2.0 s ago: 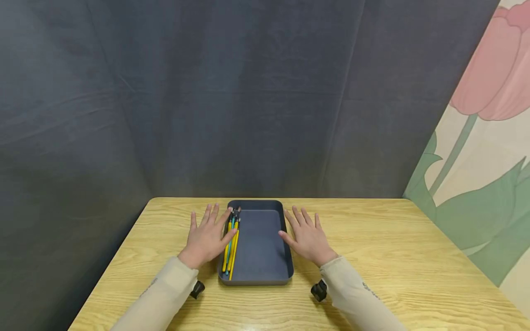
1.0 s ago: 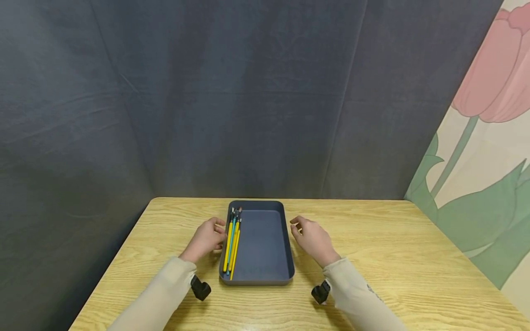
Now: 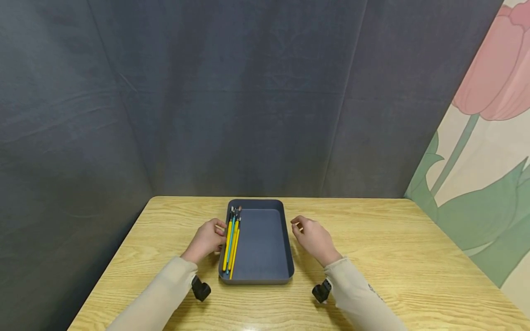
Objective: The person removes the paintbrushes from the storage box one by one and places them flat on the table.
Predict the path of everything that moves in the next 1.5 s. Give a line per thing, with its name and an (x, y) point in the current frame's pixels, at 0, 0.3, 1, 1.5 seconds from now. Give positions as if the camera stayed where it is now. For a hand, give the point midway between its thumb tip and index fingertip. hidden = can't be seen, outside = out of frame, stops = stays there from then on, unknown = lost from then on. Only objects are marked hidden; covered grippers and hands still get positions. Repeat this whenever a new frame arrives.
right hand: (298, 224) (298, 221) (283, 203) (259, 200)

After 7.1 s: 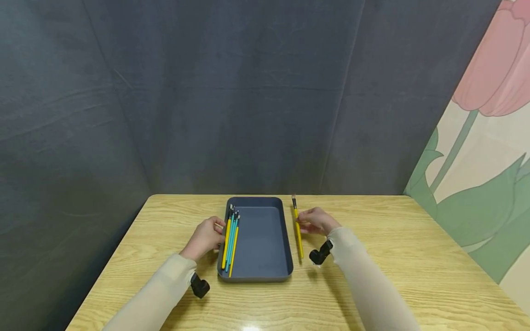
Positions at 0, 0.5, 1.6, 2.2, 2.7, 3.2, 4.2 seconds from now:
right hand: (302, 220) (302, 227) (299, 230) (299, 230) (302, 226) (295, 213) (258, 215)

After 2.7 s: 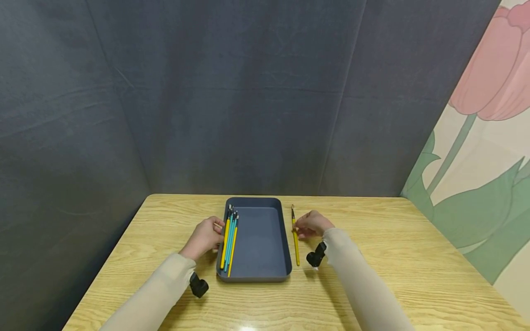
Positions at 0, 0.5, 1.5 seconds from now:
right hand: (300, 226) (294, 214) (257, 215)

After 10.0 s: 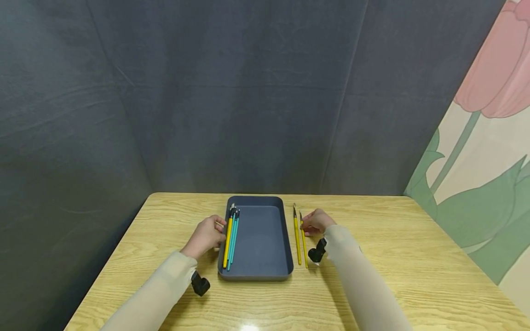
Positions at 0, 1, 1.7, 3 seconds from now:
right hand: (307, 225) (309, 225) (303, 213) (253, 216)

